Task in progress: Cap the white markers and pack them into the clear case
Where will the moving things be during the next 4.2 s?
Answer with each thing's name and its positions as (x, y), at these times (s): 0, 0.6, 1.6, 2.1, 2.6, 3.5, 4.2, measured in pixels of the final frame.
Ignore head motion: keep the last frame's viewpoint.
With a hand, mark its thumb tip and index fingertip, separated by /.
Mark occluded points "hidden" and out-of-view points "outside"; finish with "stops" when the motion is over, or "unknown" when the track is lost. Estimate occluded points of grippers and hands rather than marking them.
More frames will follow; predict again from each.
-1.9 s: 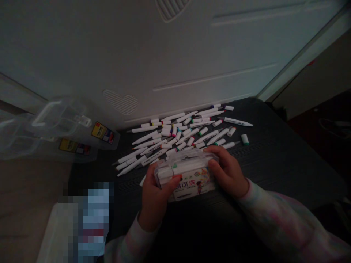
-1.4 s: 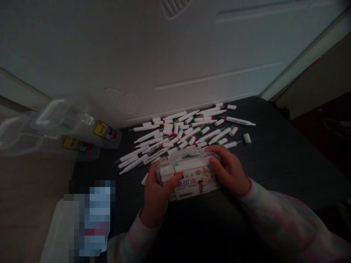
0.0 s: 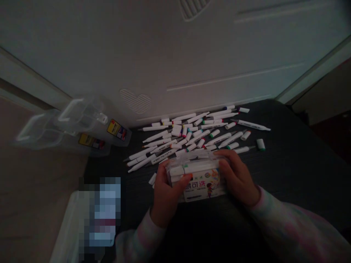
clear marker case with printed label: (197, 177) (200, 177) (201, 178) (204, 176) (213, 180) stops
left hand: (189, 175)/(174, 162) (191, 181)/(176, 162) (192, 180)/(179, 164) (195, 184)/(177, 163) (205, 196)/(191, 177) (205, 200)/(194, 181) (204, 194)/(192, 174)
right hand: (219, 162)/(214, 156) (224, 163)/(217, 156) (224, 163)/(217, 156) (229, 167)/(221, 155) (243, 161)/(227, 164) stops

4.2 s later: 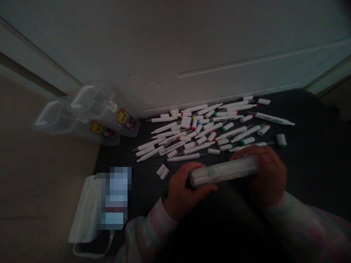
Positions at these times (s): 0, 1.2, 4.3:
clear marker case with printed label: (224, 172) (219, 175) (305, 78)
left hand: (215, 188)/(202, 167) (213, 185)/(206, 172) (214, 181)/(209, 173)
right hand: (261, 156)/(245, 159) (239, 184)/(226, 166) (313, 65)/(320, 54)

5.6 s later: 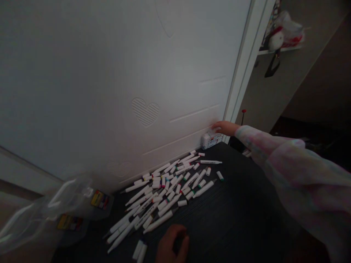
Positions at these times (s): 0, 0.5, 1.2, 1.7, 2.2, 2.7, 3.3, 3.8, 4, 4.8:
white dual-tip marker: (159, 221) (159, 221) (159, 221) (159, 221) (159, 224) (164, 195) (182, 208) (187, 218) (184, 234) (180, 237)
right hand: (216, 132)/(211, 131) (216, 132)/(211, 127) (213, 136)/(209, 130) (184, 205)/(180, 201) (171, 226)/(167, 219) (173, 208)/(170, 208) (189, 209)/(185, 205) (188, 236)/(187, 232) (188, 261)/(190, 258) (185, 262)/outside

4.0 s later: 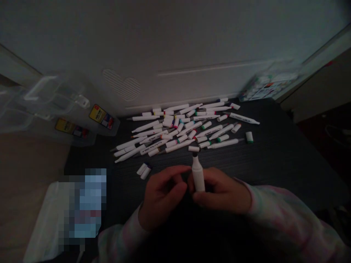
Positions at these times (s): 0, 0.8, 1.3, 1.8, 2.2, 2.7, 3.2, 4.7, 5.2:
white dual-tip marker: (199, 180) (191, 180) (213, 154) (226, 146) (226, 145) (222, 151) (223, 149) (229, 157) (226, 158)
white marker cap: (194, 149) (194, 149) (194, 149) (191, 153) (189, 157) (185, 162) (183, 162) (185, 161) (187, 163)
left hand: (185, 183)/(189, 170) (193, 184)/(194, 177) (183, 165)/(187, 161) (194, 163)/(199, 150) (193, 166)/(196, 160) (183, 159)/(182, 159) (180, 156)/(180, 161) (183, 166)/(182, 155) (185, 168)/(182, 157)
right hand: (194, 200)/(196, 198) (190, 199)/(188, 200) (203, 153)/(206, 161) (217, 139)/(221, 142) (216, 139)/(221, 142) (221, 131)/(224, 148) (217, 143)/(220, 150) (223, 154)/(225, 156) (215, 156)/(218, 157)

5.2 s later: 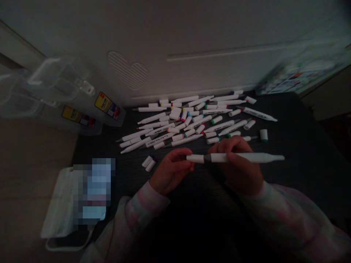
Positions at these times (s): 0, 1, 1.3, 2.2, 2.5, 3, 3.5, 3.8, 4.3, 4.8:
white dual-tip marker: (242, 158) (231, 155) (230, 154) (217, 154) (208, 147) (177, 136) (180, 140) (183, 138) (174, 148) (177, 157)
white marker cap: (195, 159) (198, 159) (199, 160) (190, 165) (188, 164) (184, 161) (193, 161) (198, 158) (198, 157) (201, 159)
left hand: (192, 164)/(190, 153) (192, 166)/(189, 156) (195, 168)/(193, 159) (204, 164)/(204, 165) (194, 155)/(193, 166) (180, 147)/(189, 151) (186, 150)/(194, 149) (191, 155)/(191, 143) (186, 152)/(186, 147) (184, 154)/(185, 153)
right hand: (227, 154)/(230, 155) (223, 147)/(219, 153) (224, 147)/(220, 154) (204, 154)/(204, 157) (203, 155)/(199, 149) (190, 168)/(189, 156) (188, 165)/(189, 164) (191, 163)/(191, 161) (193, 162)/(191, 158) (199, 164)/(202, 158)

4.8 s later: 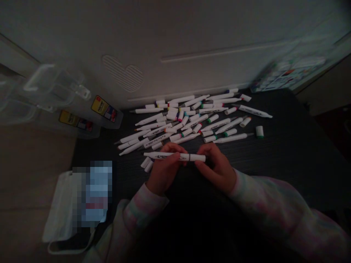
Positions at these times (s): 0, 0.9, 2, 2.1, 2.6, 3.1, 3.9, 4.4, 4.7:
white dual-tip marker: (174, 156) (171, 158) (172, 160) (172, 160) (172, 161) (174, 161) (194, 148) (197, 143) (198, 143)
white marker cap: (198, 158) (194, 163) (194, 167) (194, 167) (194, 169) (196, 168) hidden hidden hidden
left hand: (181, 153)/(182, 153) (176, 148)/(173, 168) (179, 150)/(174, 168) (178, 150)/(174, 168) (178, 152)/(175, 168) (184, 153)/(178, 168) (181, 156)/(182, 161) (129, 141)/(130, 138) (132, 141)/(133, 141)
right hand: (196, 163)/(198, 157) (192, 167)/(195, 169) (190, 171)/(194, 175) (190, 172)/(194, 175) (190, 172)/(193, 176) (189, 171)/(186, 171) (193, 160)/(189, 156) (195, 155)/(193, 156) (194, 155)/(193, 155)

